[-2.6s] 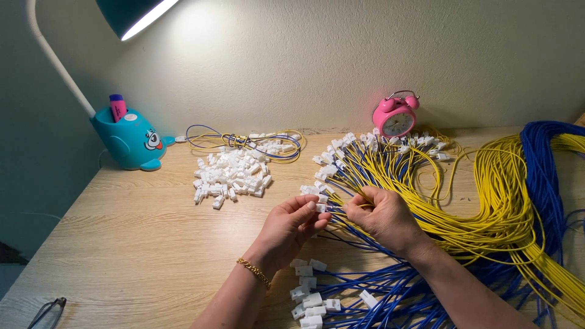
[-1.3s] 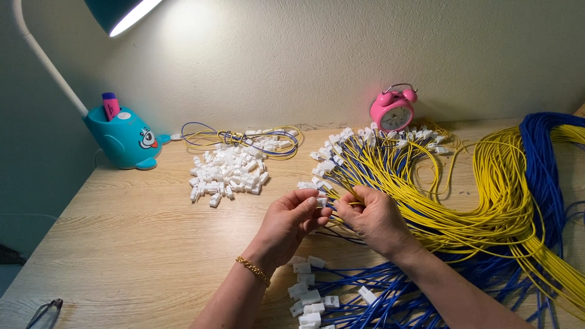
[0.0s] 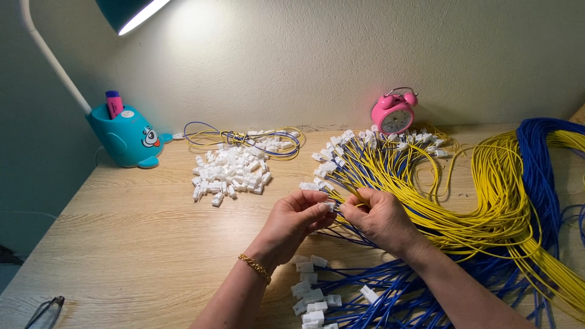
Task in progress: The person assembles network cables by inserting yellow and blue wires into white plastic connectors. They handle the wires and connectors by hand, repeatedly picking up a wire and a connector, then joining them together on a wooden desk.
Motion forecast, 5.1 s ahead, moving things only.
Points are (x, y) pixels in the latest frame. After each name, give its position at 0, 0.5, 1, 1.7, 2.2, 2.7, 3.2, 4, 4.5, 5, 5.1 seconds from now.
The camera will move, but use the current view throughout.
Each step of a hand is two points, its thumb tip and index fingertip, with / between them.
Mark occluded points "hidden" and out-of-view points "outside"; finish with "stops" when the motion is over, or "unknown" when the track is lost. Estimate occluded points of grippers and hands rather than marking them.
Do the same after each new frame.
blue wire with white connector: (330, 207) (328, 205) (323, 196) (325, 203) hidden hidden hidden hidden hidden hidden hidden
blue wire with white connector: hidden hidden hidden hidden hidden (312, 260) (307, 257) (319, 226) (319, 226) (325, 230) (326, 230)
small bunch of yellow wires: (358, 196) (354, 196) (351, 192) (353, 192) (360, 198) (348, 228) (350, 226) (357, 218) stops
left hand: (329, 206)/(328, 198) (326, 205)/(324, 197) (318, 189)/(318, 182) (325, 195)/(326, 193) (325, 205)/(316, 187) (322, 274)/(316, 249) (315, 263)/(316, 247) (314, 226)/(322, 216) (314, 227)/(322, 216) (320, 232)/(328, 222) (321, 231)/(328, 222)
right hand: (344, 212)/(347, 215) (339, 197)/(339, 210) (343, 197)/(341, 207) (342, 193)/(341, 202) (339, 207)/(340, 213) (332, 226)/(334, 238) (336, 229)/(337, 235) (344, 229)/(343, 228) (346, 230)/(347, 231) (345, 233)/(347, 235) (343, 234)/(346, 236)

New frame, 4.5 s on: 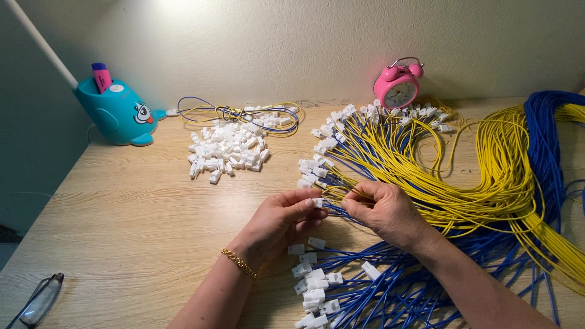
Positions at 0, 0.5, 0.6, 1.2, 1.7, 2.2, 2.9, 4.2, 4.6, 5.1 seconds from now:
blue wire with white connector: (318, 203) (324, 207) (325, 207) (326, 206) (332, 211) (310, 199) hidden hidden hidden hidden
blue wire with white connector: (316, 243) (316, 243) (316, 243) (316, 243) (316, 243) (316, 243) (320, 245) (331, 211) stops
small bunch of yellow wires: (358, 194) (357, 195) (357, 198) (355, 196) (355, 199) (355, 184) (343, 206) (350, 201) (363, 195) (365, 192)
left hand: (313, 203)/(321, 193) (319, 208)/(327, 199) (320, 207)/(327, 199) (321, 206)/(327, 196) (328, 211)/(333, 201) (314, 202)/(317, 192) (325, 249)/(326, 241) (331, 208)/(331, 202) (327, 208)/(329, 201) (324, 208)/(328, 200)
right hand: (346, 206)/(347, 207) (344, 209)/(347, 211) (343, 210)/(345, 212) (344, 208)/(346, 212) (342, 209)/(342, 212) (344, 185)/(335, 191) (338, 204)/(336, 212) (337, 210)/(336, 208) (348, 206)/(347, 204) (348, 212)/(348, 206)

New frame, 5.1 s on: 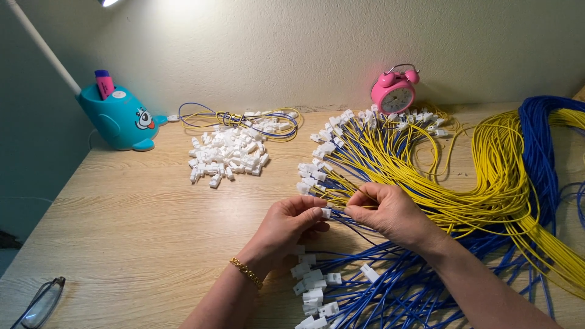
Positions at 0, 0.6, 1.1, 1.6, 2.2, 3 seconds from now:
blue wire with white connector: (326, 213) (325, 213) (325, 213) (325, 214) (328, 213) (312, 199)
small bunch of yellow wires: (363, 196) (359, 200) (357, 201) (353, 203) (351, 202) (346, 193)
left hand: (323, 211)/(327, 204) (320, 210)/(327, 205) (320, 210)/(327, 206) (321, 210)/(326, 206) (324, 209)/(328, 204) (300, 252)/(302, 243)
right hand: (347, 215)/(347, 209) (351, 216)/(351, 216) (348, 217)/(349, 217) (342, 213)/(341, 212) (335, 209)/(336, 208) (342, 192)/(339, 206)

